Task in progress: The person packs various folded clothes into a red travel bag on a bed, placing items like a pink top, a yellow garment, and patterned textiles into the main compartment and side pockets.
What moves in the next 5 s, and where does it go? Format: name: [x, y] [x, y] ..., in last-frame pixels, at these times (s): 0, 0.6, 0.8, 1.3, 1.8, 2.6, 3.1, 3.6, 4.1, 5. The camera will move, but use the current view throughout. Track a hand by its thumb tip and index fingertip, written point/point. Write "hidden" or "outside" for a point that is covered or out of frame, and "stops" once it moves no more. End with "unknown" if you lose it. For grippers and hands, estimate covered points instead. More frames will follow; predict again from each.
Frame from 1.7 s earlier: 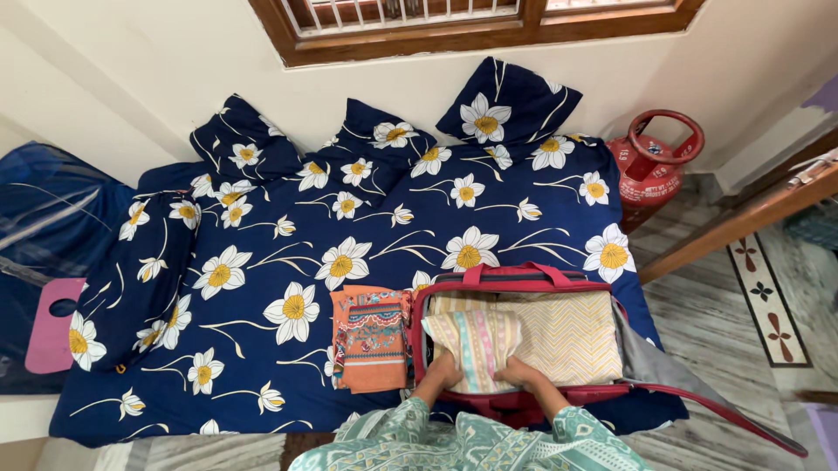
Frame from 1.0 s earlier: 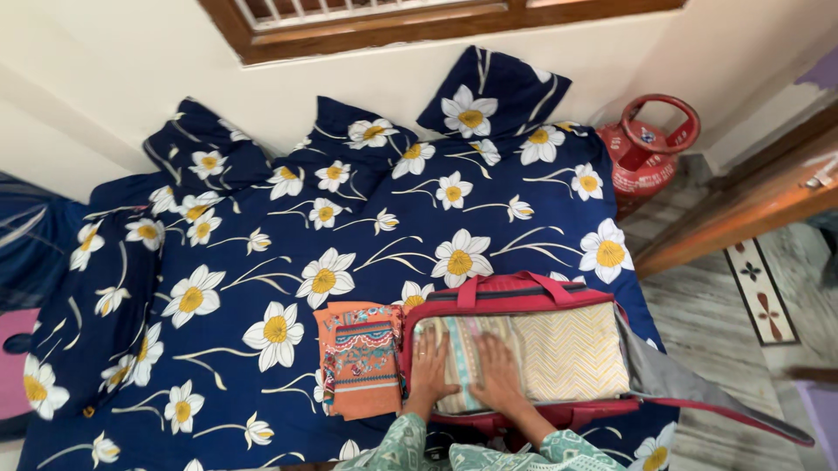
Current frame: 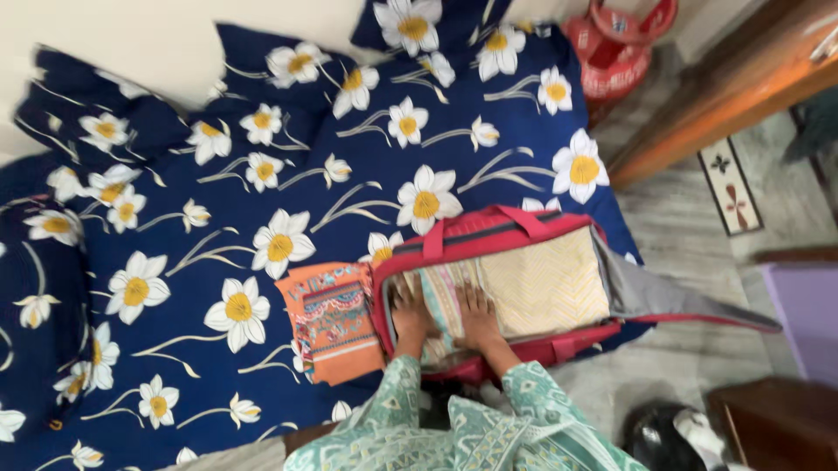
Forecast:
orange printed cloth with plain border: [340, 328] [340, 328] [340, 328] [340, 328] [331, 321] [348, 315] [336, 320] [322, 333] [364, 311] [553, 254]
left hand: [440, 337]/[412, 274] [420, 318]/[403, 276] [392, 300]/[363, 264] [319, 324]/[287, 299] [302, 352]/[284, 332] [348, 351]/[332, 337] [329, 353]/[317, 344] [292, 330]/[313, 321] [355, 313]/[361, 293] [536, 282]/[527, 247]
right hand: [455, 344]/[461, 285] [480, 304]/[500, 255] [473, 281]/[486, 229] [375, 307]/[370, 257] [336, 322]/[345, 280] [354, 325]/[368, 304] [347, 325]/[357, 321] [325, 328]/[317, 321] [385, 299]/[385, 283] [576, 260]/[573, 226]

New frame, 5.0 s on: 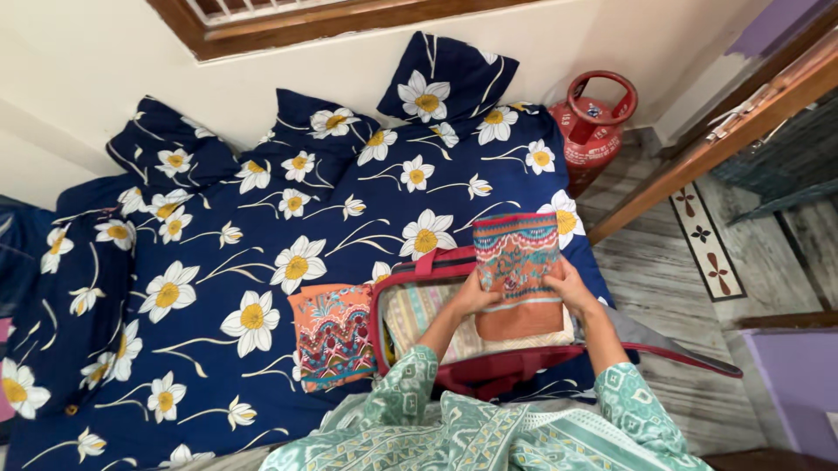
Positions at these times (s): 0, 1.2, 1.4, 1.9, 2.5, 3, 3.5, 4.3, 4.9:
orange printed cloth with plain border: [519, 272] [518, 316] [514, 316] [514, 317] [528, 293] stops
orange cloth with ornate maroon and teal pattern: [335, 338] [335, 338] [335, 338] [335, 338] [335, 338] [335, 338] [350, 316] [364, 323] [362, 326]
left hand: [504, 297]/[499, 268] [484, 352]/[492, 310] [490, 352]/[497, 314] [485, 352]/[500, 344] [467, 322]/[474, 311] [382, 328]/[376, 315] [333, 335]/[327, 326] [326, 364]/[323, 354] [318, 358]/[315, 348]
right hand: [539, 280]/[538, 251] [527, 318]/[549, 281] [515, 333]/[524, 287] [513, 335]/[525, 281] [528, 283]/[537, 266] [435, 277]/[438, 252] [367, 303]/[368, 278] [362, 296]/[365, 270] [354, 292]/[370, 287]

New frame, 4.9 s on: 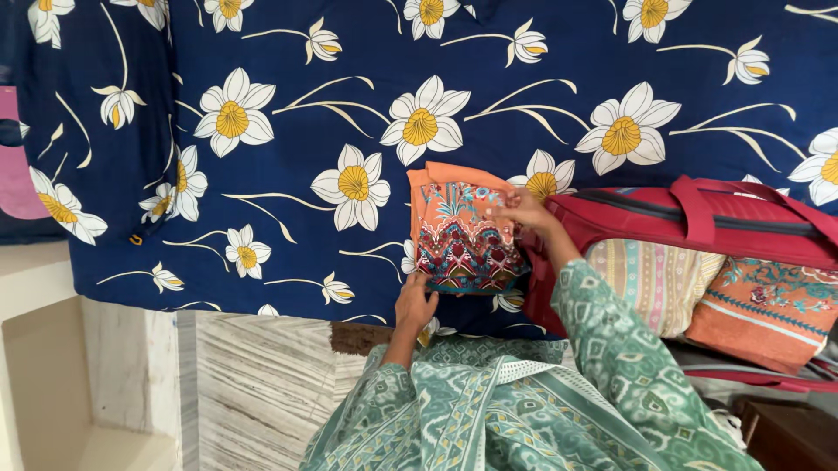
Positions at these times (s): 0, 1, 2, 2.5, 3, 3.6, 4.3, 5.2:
orange cloth with ornate maroon and teal pattern: [469, 238] [461, 269] [686, 291] [754, 296] [703, 317] [701, 319] [673, 304] [728, 319]
left hand: [436, 294]/[430, 277] [444, 288]/[409, 265] [670, 333]/[664, 293] [738, 347]/[726, 296] [715, 384]/[718, 358] [685, 374]/[709, 311] [672, 342]/[710, 315] [694, 357]/[699, 342]
right hand: [491, 212]/[503, 201] [492, 283]/[488, 270] [789, 330]/[797, 304] outside [765, 366]/[772, 343] [814, 347]/outside [711, 365]/[778, 306] [826, 352]/outside

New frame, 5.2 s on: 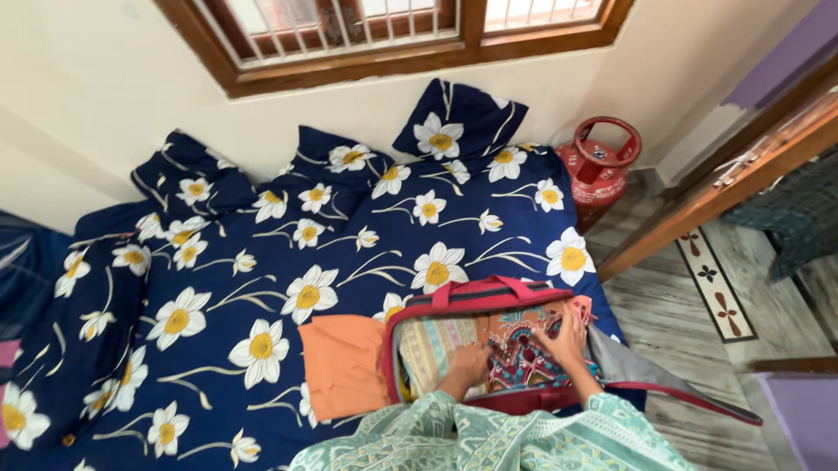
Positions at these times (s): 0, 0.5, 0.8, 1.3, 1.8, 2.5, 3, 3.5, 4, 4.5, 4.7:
orange cloth with ornate maroon and teal pattern: [526, 347] [549, 334] stops
plain orange folded cloth: [344, 365] [344, 365] [344, 365] [343, 343] [346, 339] [364, 343] [362, 340] [341, 339] [359, 337] [477, 315] [519, 316]
left hand: [489, 367]/[492, 357] [436, 364]/[439, 346] [378, 359]/[373, 349] [312, 374]/[307, 354] [321, 377]/[309, 359] [355, 358]/[344, 357] [342, 371]/[314, 375] [331, 360]/[328, 359] [351, 360]/[338, 347] [458, 344]/[437, 315] [486, 342]/[465, 311]
right hand: [526, 324]/[566, 290] [479, 317]/[507, 282] [422, 318]/[441, 279] [355, 336]/[371, 299] [355, 354]/[376, 333] [370, 359]/[404, 337] [365, 352]/[403, 334] [343, 338]/[348, 329] [371, 339]/[377, 321] [490, 331]/[510, 297] [528, 338]/[561, 302]

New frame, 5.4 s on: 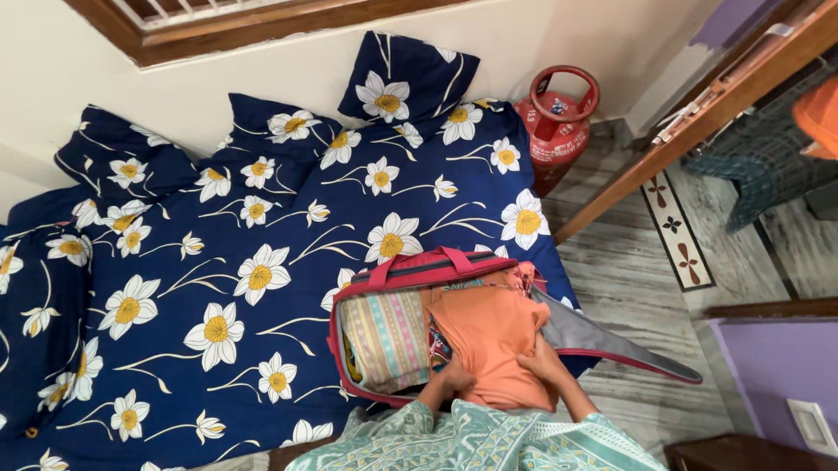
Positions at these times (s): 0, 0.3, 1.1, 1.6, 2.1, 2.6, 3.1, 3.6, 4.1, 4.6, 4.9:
plain orange folded cloth: [494, 343] [489, 326] [491, 320] [483, 321] [493, 319] [505, 315] [491, 314] [497, 313] [504, 306] stops
red travel bag: [439, 327] [439, 327] [439, 327] [439, 327] [439, 327] [439, 327] [439, 327] [439, 327] [453, 319] stops
left hand: [475, 380]/[452, 344] [468, 347]/[449, 309] [484, 371]/[439, 334] [464, 385]/[478, 344] [480, 350]/[489, 296] [515, 303]/[542, 273] [464, 318]/[487, 286] [467, 332]/[485, 297] [503, 328]/[526, 287] [567, 355]/[587, 323] [579, 377]/[589, 357]
right hand: [514, 354]/[523, 323] [505, 321]/[516, 293] [489, 364]/[519, 305] [492, 359]/[513, 302] [506, 351]/[512, 346] [514, 339]/[521, 327] [499, 329]/[514, 276] [528, 306]/[539, 284] [608, 327]/[645, 352] [610, 350]/[633, 362] [622, 341]/[634, 352]

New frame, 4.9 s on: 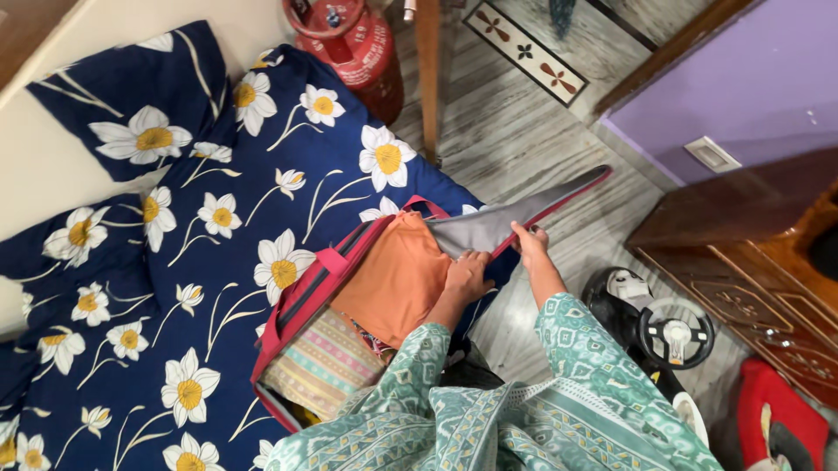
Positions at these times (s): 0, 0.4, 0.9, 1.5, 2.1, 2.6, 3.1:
red travel bag: [361, 314] [355, 321] [353, 320] [360, 322] [359, 314] [364, 313] [375, 298]
left hand: [492, 285]/[489, 261] [471, 256]/[463, 248] [288, 311]/[319, 285] [279, 428]/[285, 416] [284, 413]/[272, 416] [296, 422]/[276, 421] [312, 414]/[301, 403]
right hand: [510, 219]/[527, 218] [498, 229]/[501, 224] [433, 325]/[406, 303] [416, 341]/[391, 332] [404, 342]/[391, 316] [378, 375]/[351, 353] [364, 411]/[340, 393]

